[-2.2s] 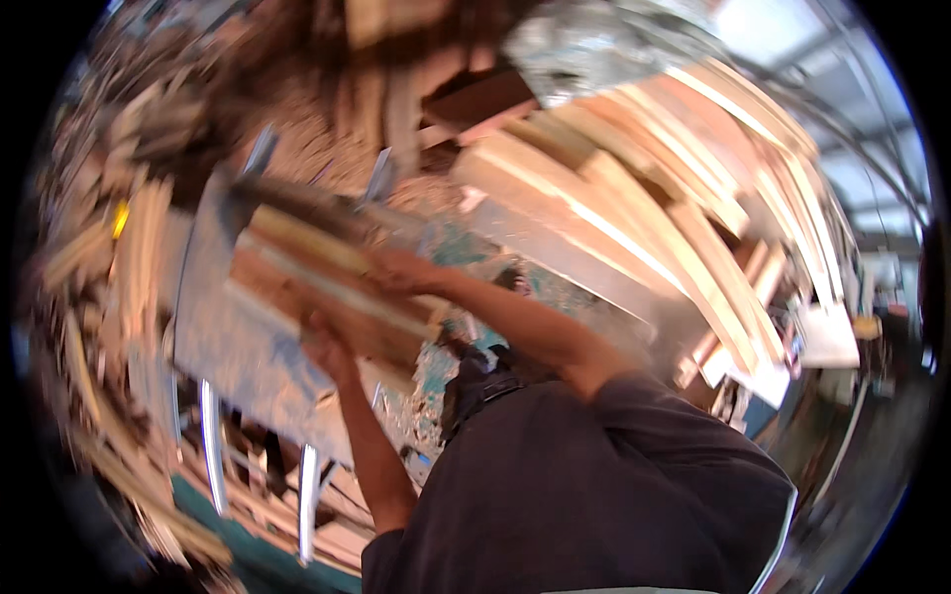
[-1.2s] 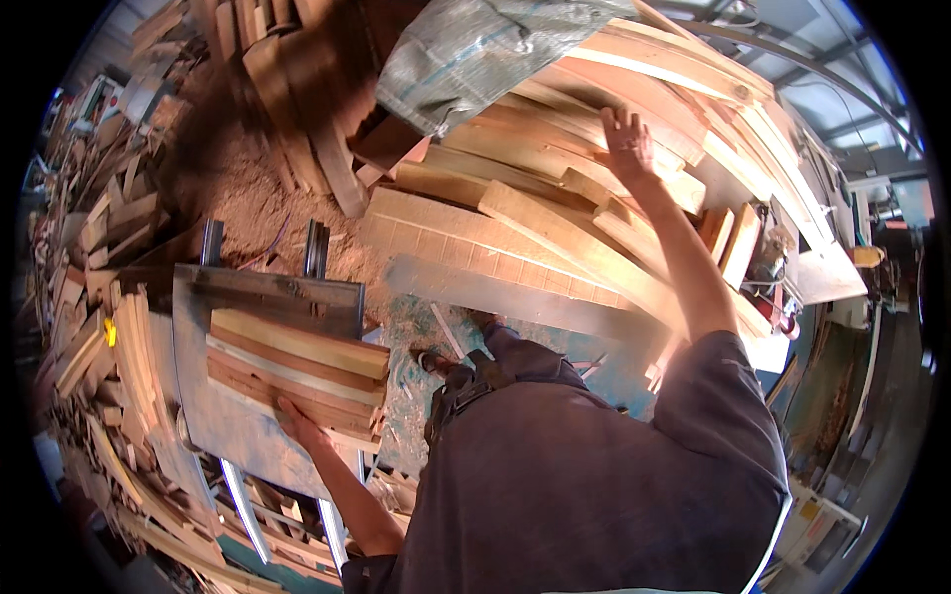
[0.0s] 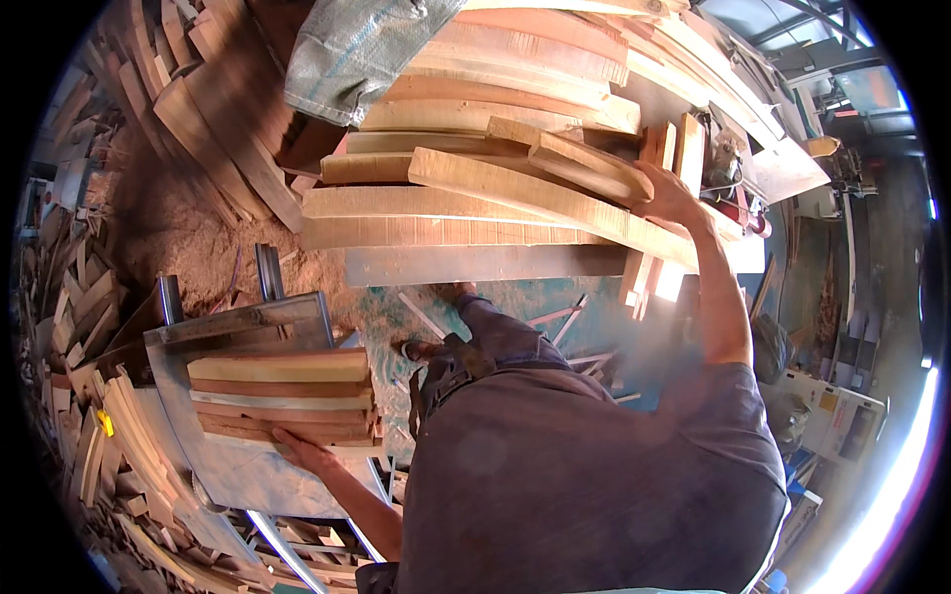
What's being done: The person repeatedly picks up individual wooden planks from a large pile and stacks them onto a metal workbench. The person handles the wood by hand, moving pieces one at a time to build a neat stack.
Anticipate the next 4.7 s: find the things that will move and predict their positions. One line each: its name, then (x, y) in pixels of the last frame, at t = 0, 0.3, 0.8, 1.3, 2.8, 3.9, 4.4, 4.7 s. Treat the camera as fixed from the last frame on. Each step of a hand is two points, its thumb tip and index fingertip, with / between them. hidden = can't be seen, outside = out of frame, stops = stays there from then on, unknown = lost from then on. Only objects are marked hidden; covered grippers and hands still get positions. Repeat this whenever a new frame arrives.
pair of short wooden planks: (587, 166) (602, 151) (547, 277) (515, 351) (506, 273) stops
long pale wooden plank: (550, 200) (550, 200) (550, 200) (550, 200) (550, 200) (562, 254) (501, 353) (529, 327)
right hand: (637, 212)/(639, 163) (650, 205)/(659, 157) (601, 355)/(621, 293) (503, 352)/(512, 326) (603, 275)/(609, 260) (578, 291)/(597, 244) (517, 381)/(526, 350) (538, 331)/(545, 314)

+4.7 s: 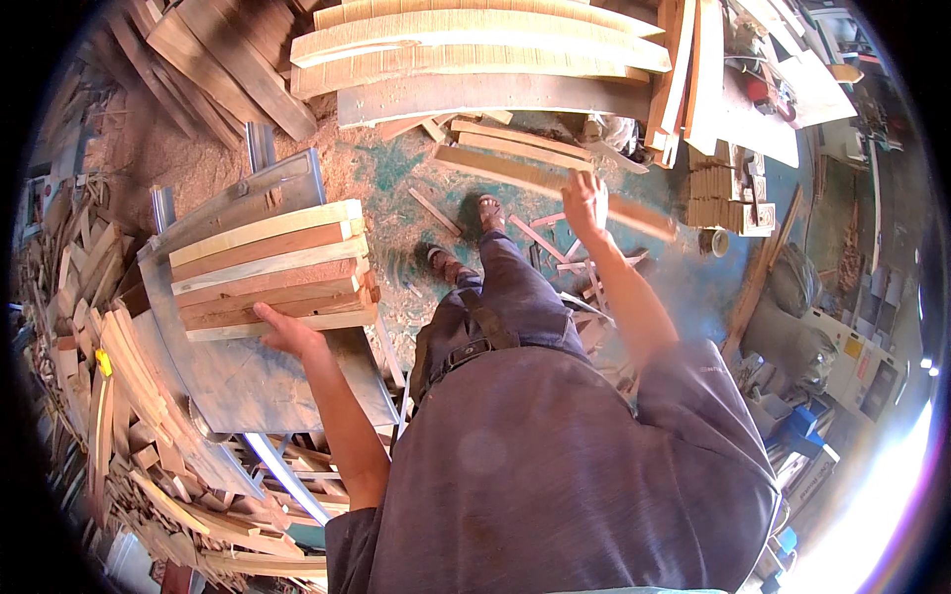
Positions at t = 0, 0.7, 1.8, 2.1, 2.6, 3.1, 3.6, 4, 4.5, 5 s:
long pale wooden plank: (550, 186) (526, 191) stops
pale wooden plank: (478, 36) (478, 36) (492, 52) (516, 220) hidden hidden hidden hidden hidden hidden
wide plank with saw marks: (475, 62) (475, 62) (475, 62) (475, 62) (475, 62) (475, 62) (452, 55) (463, 173) (539, 207) (519, 158)
right hand: (561, 197)/(568, 177) (572, 187)/(572, 171) (532, 82)/(538, 49) (546, 249)/(558, 219) (559, 149)/(560, 125) (521, 71)/(525, 25) (490, 80)/(484, 30) (513, 215)/(519, 151) (555, 236)/(567, 192) (528, 162)/(527, 139)

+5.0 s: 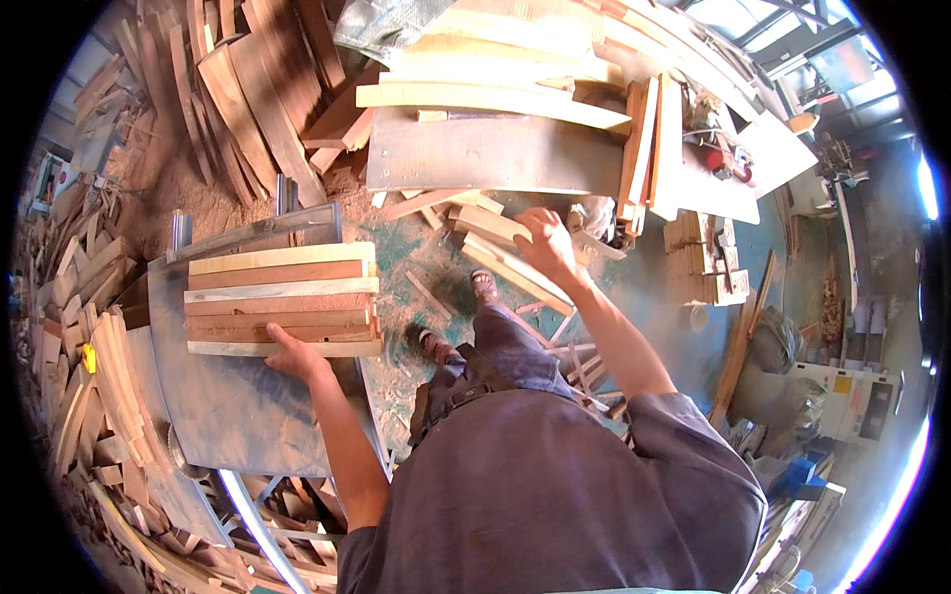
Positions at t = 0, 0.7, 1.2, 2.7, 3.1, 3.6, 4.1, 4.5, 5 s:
long yellowish plank with saw marks: (498, 99) (489, 103) (490, 141) (529, 243) hidden hidden hidden hidden hidden
short pale wooden plank: (478, 80) (478, 80) (478, 80) (478, 80) (461, 83) (377, 180) (267, 347) stops
left hand: (272, 322)/(272, 358) (270, 333)/(270, 355) (280, 334)/(268, 351) (271, 337)/(270, 352) (273, 342)/(274, 356) (281, 327)/(276, 352) (249, 353)/(255, 331) (275, 335)/(249, 342) (264, 334)/(239, 346)
right hand: (520, 236)/(520, 217) (527, 129)/(526, 101) (520, 171)/(527, 145) (523, 105)/(520, 85) (532, 111)/(523, 93) (456, 196)/(448, 181) (316, 338)/(318, 335) (337, 232)/(328, 221) (516, 66)/(518, 46)

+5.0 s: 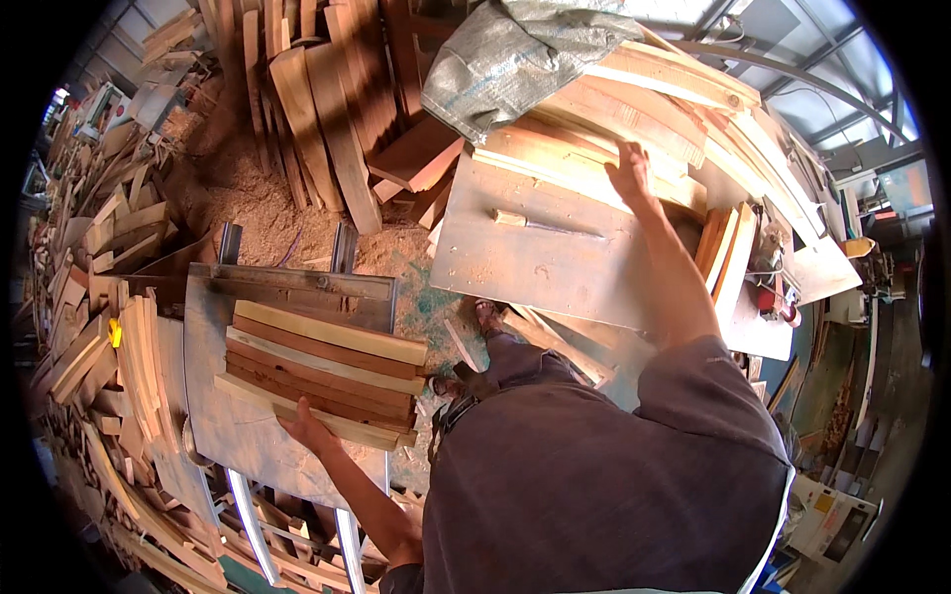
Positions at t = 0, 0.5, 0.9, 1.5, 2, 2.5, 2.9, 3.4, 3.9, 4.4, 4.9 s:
pair of tan wooden planks: hidden (604, 120) (609, 121) (580, 175) (586, 175) (575, 183) (535, 254) (303, 375) (300, 398) stops
left hand: (305, 392)/(276, 390) (300, 399)/(275, 402) (299, 399)/(274, 401) (301, 397)/(276, 401) (302, 397)/(279, 400) (312, 395)/(285, 397) (304, 387)/(289, 394) (285, 397)/(286, 384) (302, 382)/(284, 382) (298, 386)/(282, 390) (297, 389)/(281, 393)
right hand: (606, 167)/(612, 144) (614, 138)/(625, 110) (606, 150)/(620, 103) (569, 201)/(598, 154) (596, 191)/(613, 162) (578, 210)/(598, 169) (577, 305)/(567, 259) (330, 380)/(314, 339) (336, 384)/(326, 372) (588, 155)/(600, 127) (598, 152)/(614, 116)

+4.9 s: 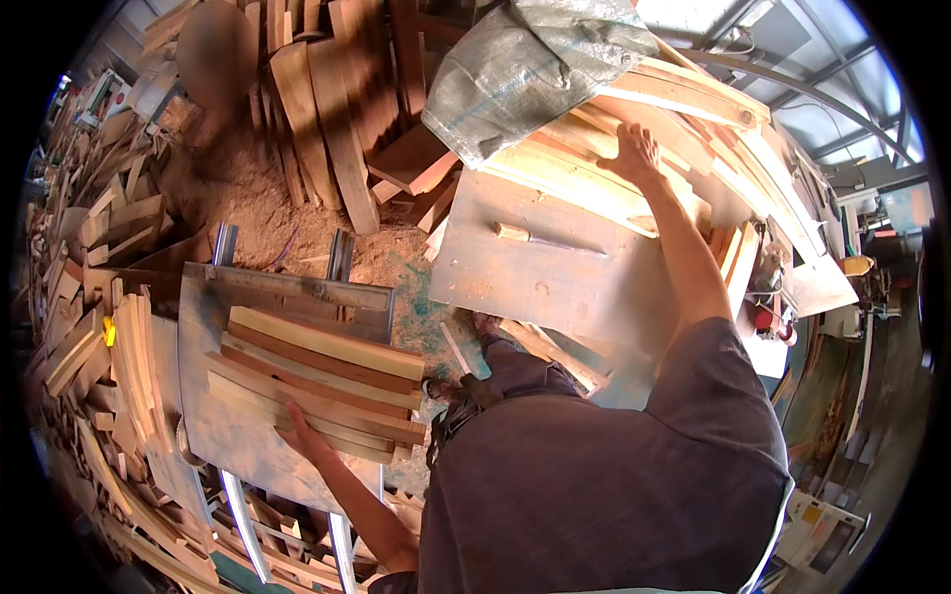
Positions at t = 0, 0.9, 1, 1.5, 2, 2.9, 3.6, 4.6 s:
bunch of yellowish wooden planks: (617, 148) (566, 215) (578, 210) (567, 219) (546, 235) (310, 363) (311, 372) (311, 372)
grey woven sack: (528, 74) (528, 74) (528, 74) (528, 74) (528, 74) (528, 74) (528, 74) (514, 23)
left hand: (293, 400)/(276, 402) (298, 398)/(282, 401) (301, 393)/(284, 398) (300, 397)/(284, 395) (303, 394)/(282, 396) (293, 394)/(279, 399) (293, 395)/(277, 393) (281, 416)/(278, 420)
right hand: (604, 166)/(622, 129) (591, 206)/(594, 187) (579, 207)/(581, 190) (575, 210)/(584, 206) (532, 216)/(561, 189) (320, 375)/(302, 336) (477, 210)/(479, 187) outside

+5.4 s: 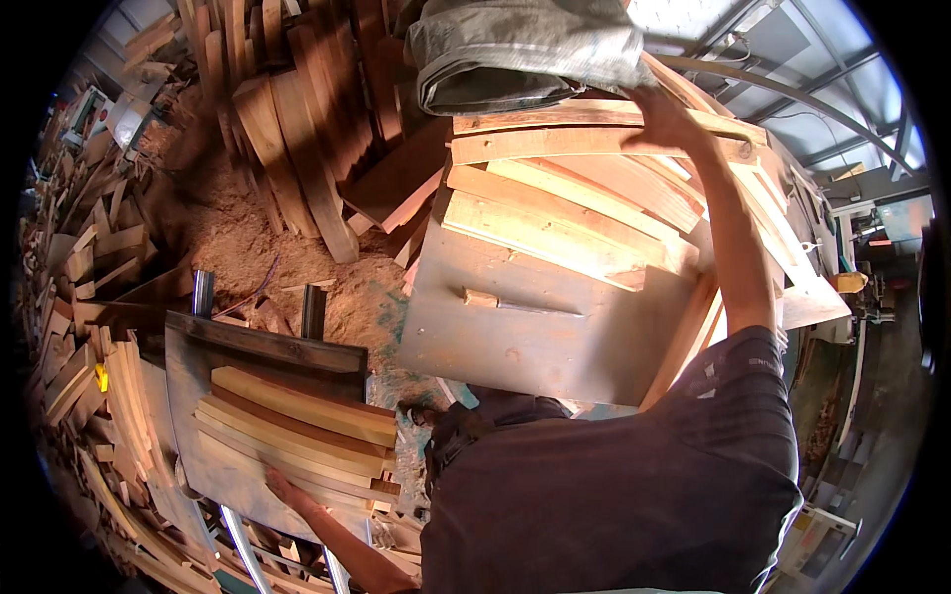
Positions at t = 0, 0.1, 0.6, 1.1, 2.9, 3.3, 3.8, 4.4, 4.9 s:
pair of long wooden planks: (609, 131) (610, 134) (676, 188) (670, 335) (532, 385) stops
orange-brown wooden plank: hidden hidden hidden hidden hidden hidden (621, 240) (621, 240) (594, 263)
right hand: (624, 132)/(617, 79) (638, 156)/(625, 93) (672, 190)/(666, 131) (674, 399)/(708, 351) (536, 460)/(538, 450) (527, 459)/(532, 448) (581, 344)/(586, 327) (601, 236)/(617, 207) (624, 292)/(634, 282)

